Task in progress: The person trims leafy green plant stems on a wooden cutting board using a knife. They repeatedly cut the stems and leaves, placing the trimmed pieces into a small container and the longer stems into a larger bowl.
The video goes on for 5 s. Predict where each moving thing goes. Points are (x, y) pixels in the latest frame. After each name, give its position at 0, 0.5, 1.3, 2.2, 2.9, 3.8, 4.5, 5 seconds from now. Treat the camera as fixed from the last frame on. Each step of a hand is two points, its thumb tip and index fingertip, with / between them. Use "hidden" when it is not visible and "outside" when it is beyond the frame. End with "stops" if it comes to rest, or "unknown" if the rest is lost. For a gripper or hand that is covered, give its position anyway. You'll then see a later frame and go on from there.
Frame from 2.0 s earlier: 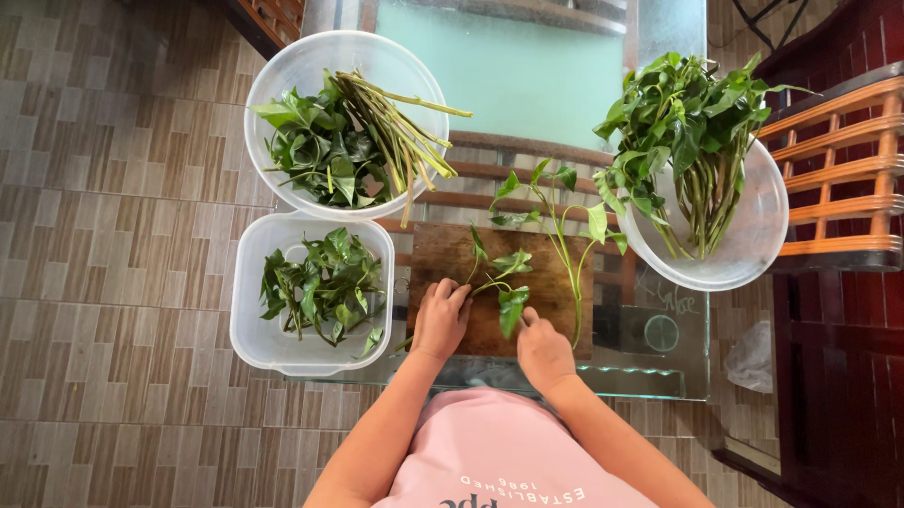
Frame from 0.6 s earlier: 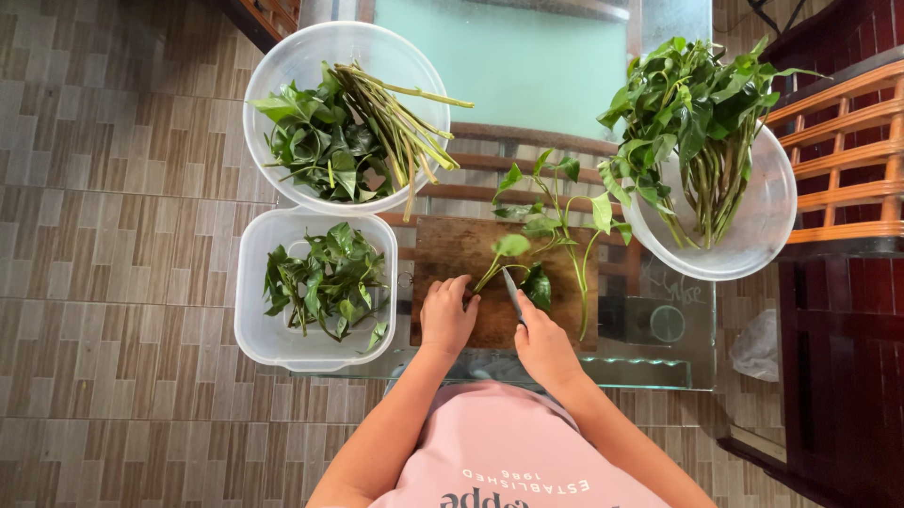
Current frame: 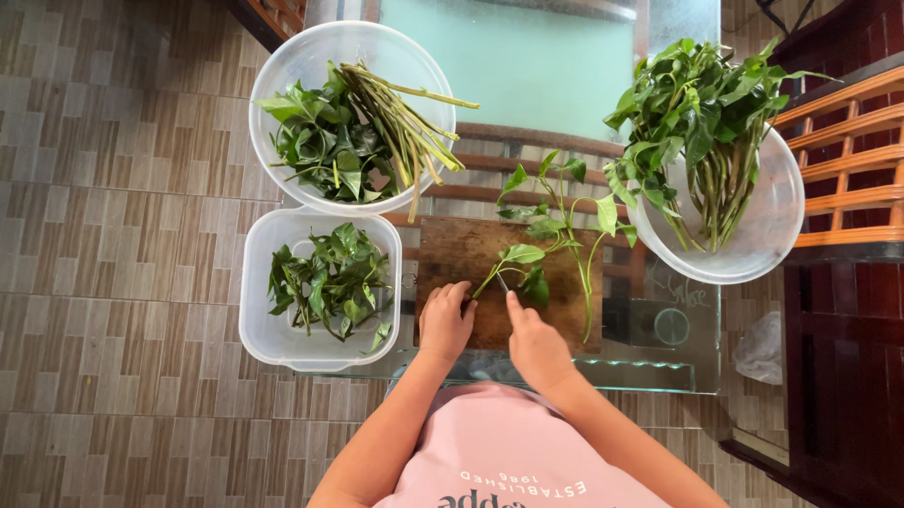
small black-handled knife: (508, 295) (513, 291) (488, 299) (502, 296) (536, 268) (536, 267) (510, 219) (588, 245)
short leafy sprig: (500, 268) (492, 266) (490, 257) (503, 242) (503, 242) (495, 246) hidden hidden
left hand: (473, 303)/(468, 286) (470, 306)/(464, 297) (466, 302)/(463, 292) (419, 209)/(417, 183) (417, 158)/(414, 141) (474, 257)/(470, 238) (461, 213)/(460, 209) (542, 250)/(543, 241)
right hand: (514, 333)/(510, 291) (520, 329)/(517, 290) (507, 339)/(492, 298) (504, 321)/(503, 283) (531, 289)/(542, 257) (521, 290)/(527, 272) (501, 242)/(505, 222) (575, 265)/(591, 247)

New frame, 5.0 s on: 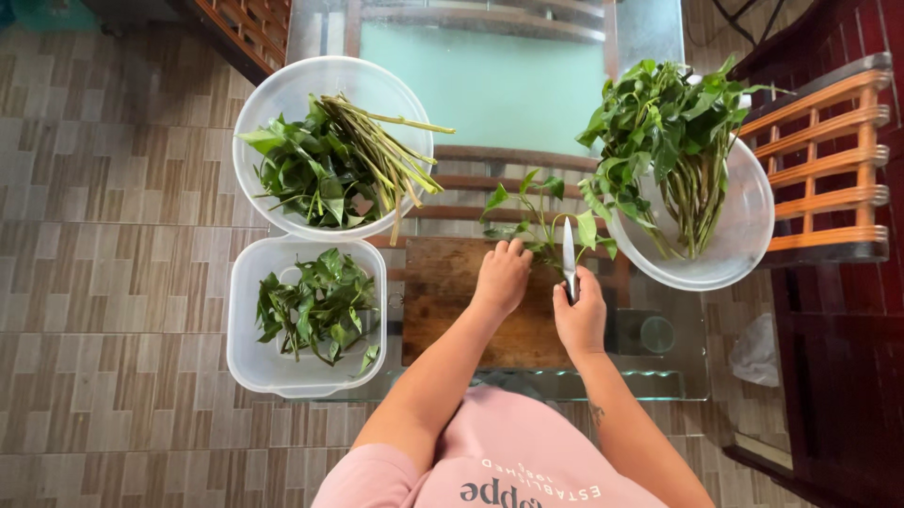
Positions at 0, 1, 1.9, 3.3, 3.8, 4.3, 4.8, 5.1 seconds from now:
small black-handled knife: (569, 264) (461, 317) (541, 294) (537, 291) (555, 251) (541, 251) (376, 292) (457, 301)
long green plant stem: (549, 240) (413, 331) (461, 304) (485, 312) (452, 307) (417, 325) (411, 329) (418, 323)
single pale green leaf: hidden hidden hidden (521, 237) (531, 238) (500, 230) (330, 350) (330, 350)
left hand: (527, 270)/(527, 262) (383, 329)/(376, 312) (460, 317)/(473, 293) (464, 326)/(482, 306) (449, 316)/(454, 292) (454, 322)/(444, 308) (441, 327)/(439, 316) (448, 324)/(450, 317)
right hand: (558, 284)/(573, 265) (448, 328)/(457, 323) (544, 309)/(545, 293) (560, 326)/(536, 291) (540, 263)/(560, 264) (518, 266)/(526, 266) (372, 319)/(378, 305) (457, 321)/(461, 303)

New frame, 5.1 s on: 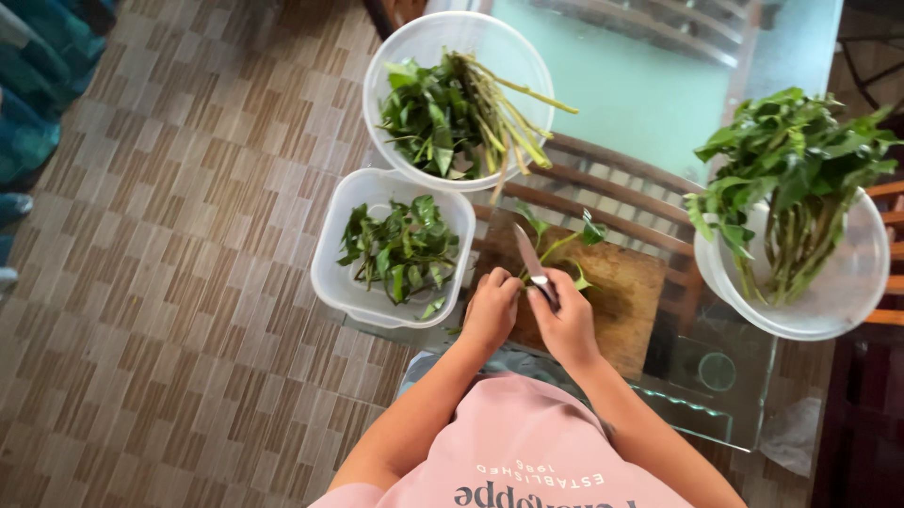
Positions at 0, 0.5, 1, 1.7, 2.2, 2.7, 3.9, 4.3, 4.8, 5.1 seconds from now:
small black-handled knife: (537, 271) (584, 306) (577, 325) (552, 312) (590, 310) (590, 306) (572, 299) (587, 290) (562, 291) (555, 290)
long green plant stem: (537, 262) (548, 268) (551, 276) (529, 265) (552, 267) (550, 266) (554, 258) (548, 266) (540, 275) (537, 277)
left hand: (515, 293)/(520, 287) (548, 302)/(546, 275) (546, 332)/(538, 322) (545, 316)/(534, 306) (537, 309)/(531, 299) (525, 299)/(521, 306) (543, 292)/(533, 287) (539, 302)/(537, 296) (538, 305)/(529, 308) (541, 306)/(527, 309)
right hand: (532, 290)/(539, 275) (585, 334)/(590, 295) (585, 351)/(580, 313) (572, 363)/(560, 319) (588, 338)/(595, 303) (588, 332)/(592, 296) (576, 337)/(578, 296) (584, 323)/(592, 286) (570, 325)/(567, 286) (565, 334)/(558, 289)

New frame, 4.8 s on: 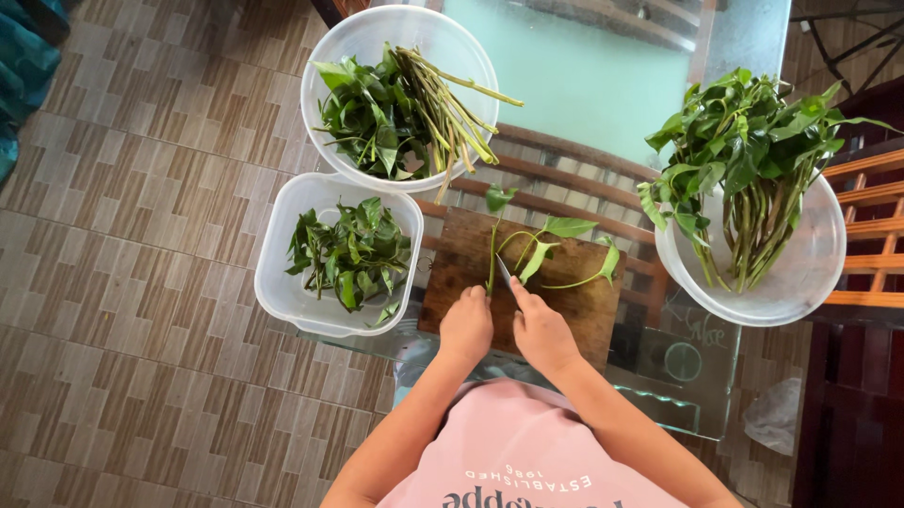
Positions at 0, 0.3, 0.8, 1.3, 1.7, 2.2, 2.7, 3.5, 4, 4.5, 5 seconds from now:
small black-handled knife: (510, 282) (504, 282) (502, 277) (490, 260) (491, 262) (593, 265) (565, 231) (590, 276) (472, 247) (454, 230) (457, 110)
long green plant stem: (492, 268) (489, 270) (471, 278) (472, 277) (464, 272) (452, 274) (452, 274) (452, 274) (452, 274) (447, 261) (456, 132)
handful of green leaves: hidden (545, 248) (545, 248) (545, 248) (545, 248) (560, 234) (568, 228) (560, 233) (454, 179) (357, 74) (364, 78)
left hand: (489, 299)/(482, 302) (493, 299)/(480, 303) (476, 309)/(462, 311) (477, 311)/(462, 312) (467, 299)/(455, 300) (540, 252)/(502, 213) (549, 265)/(549, 235) (537, 264)/(536, 229) (441, 216)/(426, 173) (339, 112)/(339, 92) (367, 121)/(339, 80)
right hand: (519, 316)/(514, 277) (518, 324)/(508, 280) (511, 315)/(507, 274) (499, 301)/(493, 260) (502, 303)/(493, 263) (583, 288)/(595, 269) (558, 256)/(561, 243) (573, 288)/(581, 280) (459, 274)/(477, 265) (445, 258)/(464, 242) (453, 133)/(463, 111)

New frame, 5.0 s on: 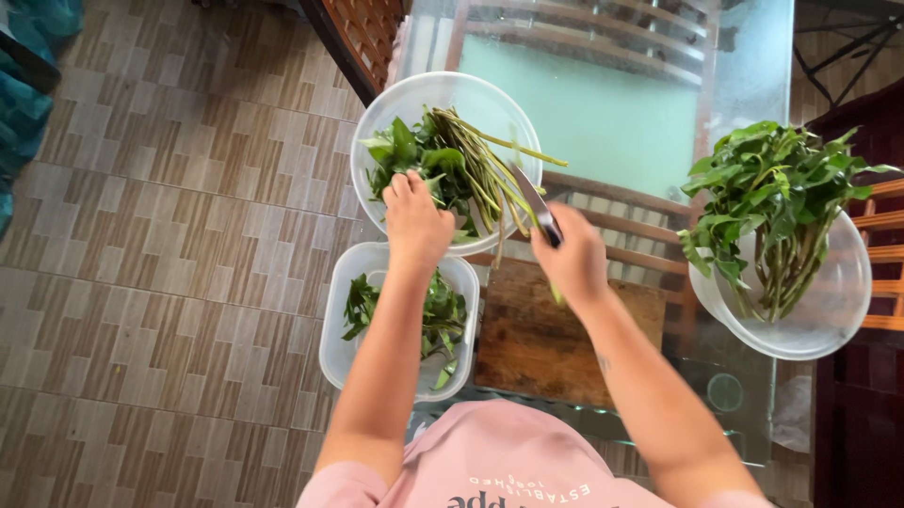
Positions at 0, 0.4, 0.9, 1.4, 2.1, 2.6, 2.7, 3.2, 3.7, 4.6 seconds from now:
small black-handled knife: (538, 209) (502, 119) (548, 156) (834, 262) (804, 272) (781, 280) (783, 280) (838, 288) (699, 333) (629, 354)
long green plant stem: (534, 226) (496, 140) (515, 145) hidden hidden hidden hidden hidden hidden hidden
small bunch of leafy stems: hidden hidden hidden hidden (749, 249) (743, 251) (745, 251) (797, 248) (680, 258) (570, 256)
left hand: (438, 211)/(411, 173) (460, 229)/(432, 189) (505, 222)/(492, 187) (663, 325)/(675, 302) (758, 367)/(763, 347) (771, 366)/(775, 340) (770, 364)/(773, 339) (791, 357)/(792, 331) (682, 320)/(687, 319) (577, 323)/(571, 297)
right hand: (534, 230)/(545, 210) (516, 147)/(522, 128) (560, 174)/(566, 169) (789, 278)/(806, 278) (794, 291)/(813, 289) (763, 307)/(781, 298) (766, 307)/(782, 300) (811, 308)/(819, 297) (679, 338)/(680, 343) (599, 356)/(609, 359)

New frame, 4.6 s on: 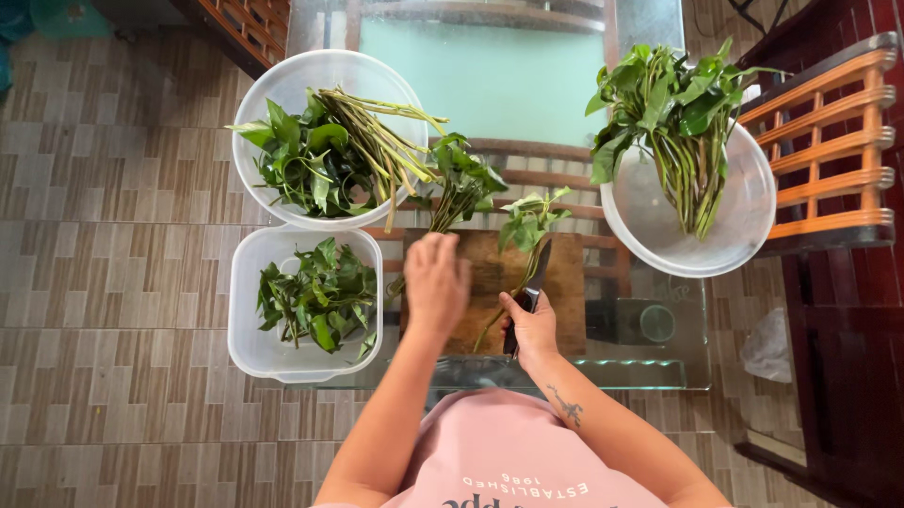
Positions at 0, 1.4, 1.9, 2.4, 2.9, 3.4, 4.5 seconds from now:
small black-handled knife: (531, 288) (556, 287) (549, 291) (544, 262) (569, 247) (542, 298) (514, 275)
leafy sprig with pale leaves: (527, 254) (500, 276) (506, 278) (506, 282) (515, 279) (517, 282) (517, 272)
left hand: (464, 264)/(451, 238) (477, 281)/(492, 269) (480, 292)/(503, 274) (481, 298)/(495, 294) (508, 311)/(513, 266) (500, 322)/(503, 294) (499, 318)/(504, 287)
right hand: (503, 295)/(514, 297) (547, 306)/(551, 304) (545, 301)/(551, 292) (549, 283)/(553, 271) (569, 268)/(575, 258) (541, 309)/(545, 292) (538, 309)/(518, 277)

